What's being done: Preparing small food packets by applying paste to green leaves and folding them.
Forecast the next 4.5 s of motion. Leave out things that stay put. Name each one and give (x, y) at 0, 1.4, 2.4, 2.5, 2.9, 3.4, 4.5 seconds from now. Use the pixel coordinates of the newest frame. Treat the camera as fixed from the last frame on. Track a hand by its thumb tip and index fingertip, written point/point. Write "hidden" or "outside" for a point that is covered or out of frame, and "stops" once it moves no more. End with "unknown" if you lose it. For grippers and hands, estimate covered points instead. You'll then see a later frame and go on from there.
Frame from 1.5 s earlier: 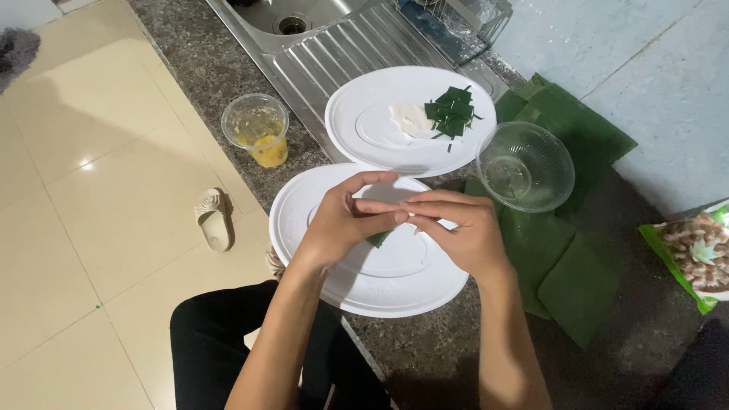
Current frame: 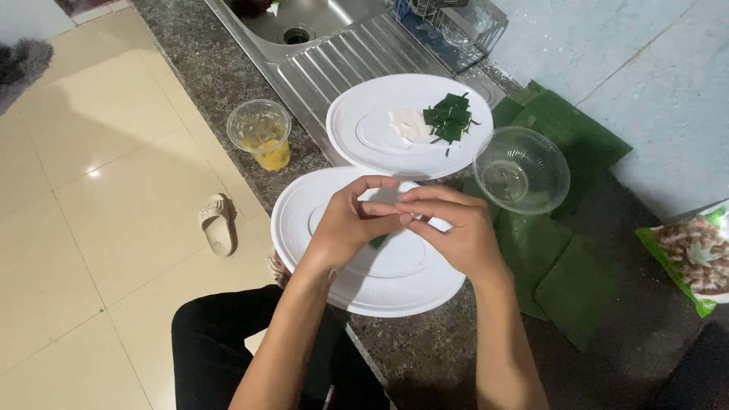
left hand: (409, 222)/(398, 185) (403, 218)/(392, 177) (401, 216)/(400, 204) (407, 216)/(403, 201) (407, 220)/(395, 190) (415, 226)/(402, 189) (398, 217)/(397, 206)
right hand: (404, 217)/(399, 208) (412, 213)/(403, 204) (412, 209)/(402, 198) (408, 210)/(401, 192) (406, 217)/(401, 208) (406, 216)/(397, 211) (417, 212)/(412, 207)

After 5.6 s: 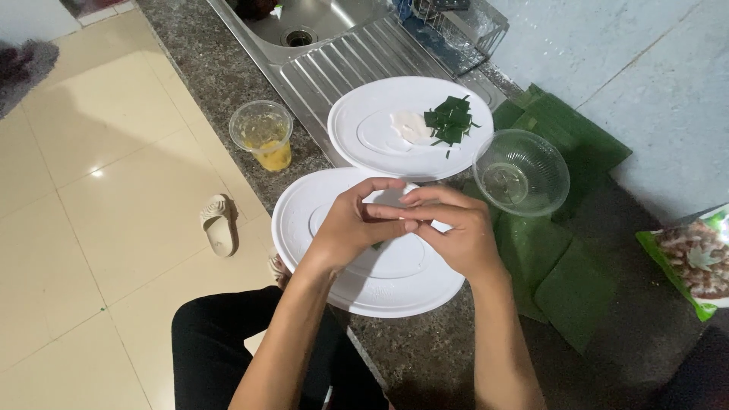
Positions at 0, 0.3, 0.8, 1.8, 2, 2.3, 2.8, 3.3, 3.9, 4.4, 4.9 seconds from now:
small white dough piece: (417, 222) (419, 222) (412, 218) (406, 206) (406, 205) (404, 207) (412, 212) (416, 217) (419, 220) stops
left hand: (415, 228)/(405, 187) (417, 229)/(408, 186) (413, 225)/(404, 182) (396, 213)/(398, 205) (400, 216)/(401, 206) (407, 215)/(402, 196) (411, 220)/(400, 182) (414, 222)/(403, 177) stops
right hand: (407, 217)/(400, 211) (406, 218)/(400, 213) (409, 218)/(401, 209) (419, 206)/(410, 201) (413, 208)/(408, 194) (410, 213)/(406, 195) (411, 217)/(405, 207) (406, 215)/(404, 208) (404, 218)/(399, 208) stops

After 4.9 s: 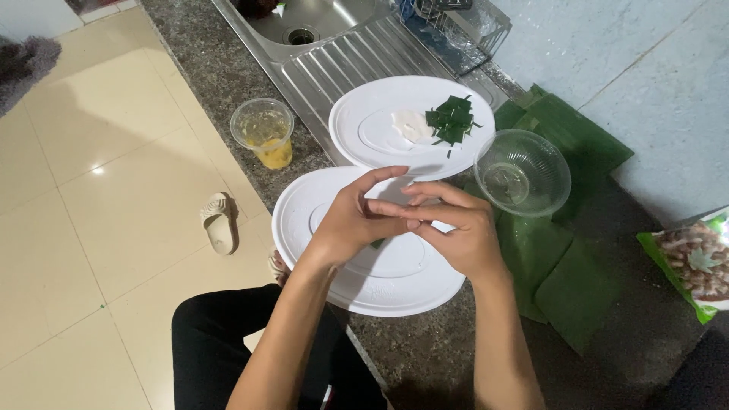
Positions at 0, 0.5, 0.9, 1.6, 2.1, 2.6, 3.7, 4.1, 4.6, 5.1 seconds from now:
small white dough piece: (421, 221) (413, 215) (411, 211) (411, 205) (407, 204) (404, 205) (414, 216) (420, 221) (414, 217) (396, 215)
left hand: (415, 227)/(404, 171) (403, 220)/(395, 172) (402, 216)/(397, 181) (398, 211)/(402, 195) (397, 211)/(400, 202) (405, 215)/(402, 192) (414, 226)/(404, 173) (415, 227)/(405, 173) (409, 226)/(399, 173) (401, 227)/(388, 177)
right hand: (405, 217)/(399, 209) (409, 216)/(405, 205) (415, 215)/(410, 204) (419, 206)/(414, 197) (419, 204)/(411, 203) (410, 211)/(408, 191) (405, 214)/(402, 208) (406, 215)/(399, 210) (403, 216)/(398, 207) (405, 223)/(396, 212)

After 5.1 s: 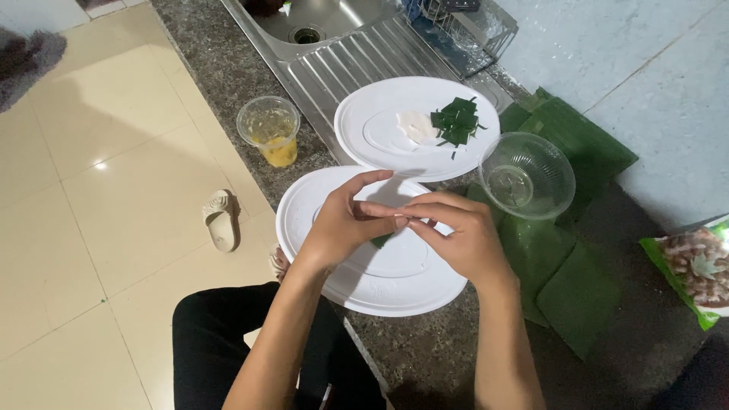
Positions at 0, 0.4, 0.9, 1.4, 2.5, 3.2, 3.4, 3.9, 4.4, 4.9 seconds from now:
small white dough piece: (400, 215) (397, 218) (377, 227) (369, 235) stops
small green leaf square: (380, 239) (380, 239) (369, 231) stops
left hand: (405, 227)/(392, 177) (389, 217)/(373, 180) (368, 251)/(356, 219) (363, 257)/(362, 223) stops
right hand: (408, 223)/(400, 212) (405, 225)/(397, 218) (385, 229)/(376, 226) (375, 237)/(371, 233) (374, 236)/(369, 231) (376, 239)/(372, 234) (375, 238)/(370, 234) (375, 238)/(372, 234) (422, 155)/(417, 144) (413, 202)/(391, 197)

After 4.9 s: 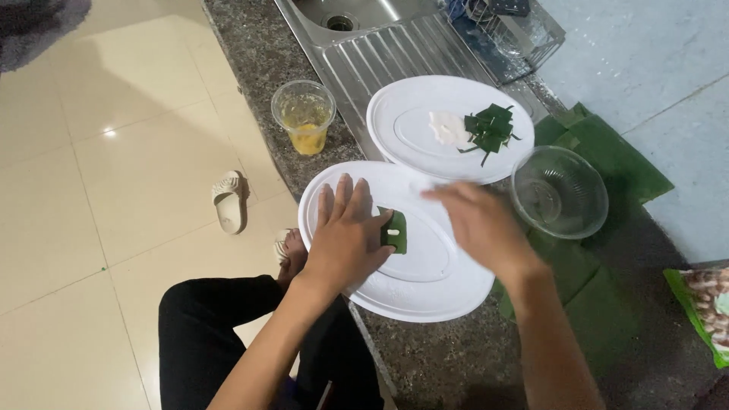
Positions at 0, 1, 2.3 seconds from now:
white plastic spoon: (420, 188) (411, 231) (409, 230)
right hand: (448, 203)/(425, 196) (438, 242)/(412, 240) (436, 247)/(408, 233)

